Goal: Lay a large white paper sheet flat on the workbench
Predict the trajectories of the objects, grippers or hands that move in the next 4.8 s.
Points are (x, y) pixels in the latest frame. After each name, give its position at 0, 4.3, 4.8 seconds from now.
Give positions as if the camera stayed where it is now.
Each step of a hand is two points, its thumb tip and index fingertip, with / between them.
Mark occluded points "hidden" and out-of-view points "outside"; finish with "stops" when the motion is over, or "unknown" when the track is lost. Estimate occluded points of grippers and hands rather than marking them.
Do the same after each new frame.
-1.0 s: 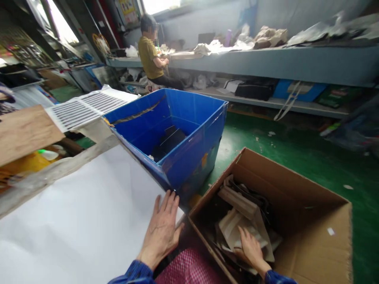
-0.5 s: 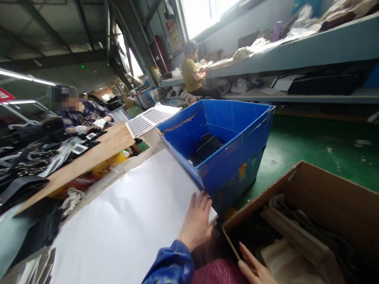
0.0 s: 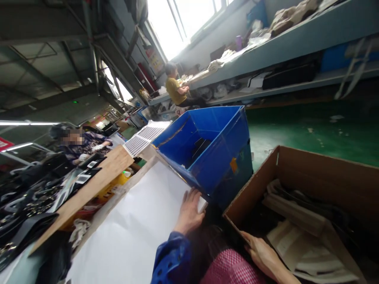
brown cardboard box: (308, 217) (320, 207) (320, 207)
left hand: (202, 212)/(203, 194) (180, 190)/(176, 180) (182, 188)/(178, 178)
right hand: (248, 247)/(237, 233) (261, 225)/(255, 216) (254, 213)/(254, 207)

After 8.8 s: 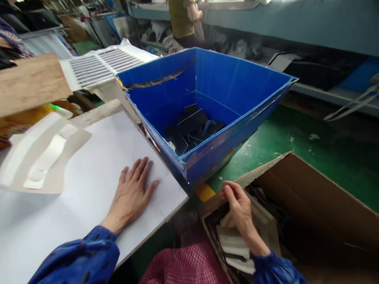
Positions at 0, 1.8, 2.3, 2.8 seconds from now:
cream fabric bag panel: (44, 154) (36, 164) stops
left hand: (155, 182)/(151, 163) (141, 189)/(136, 168) unknown

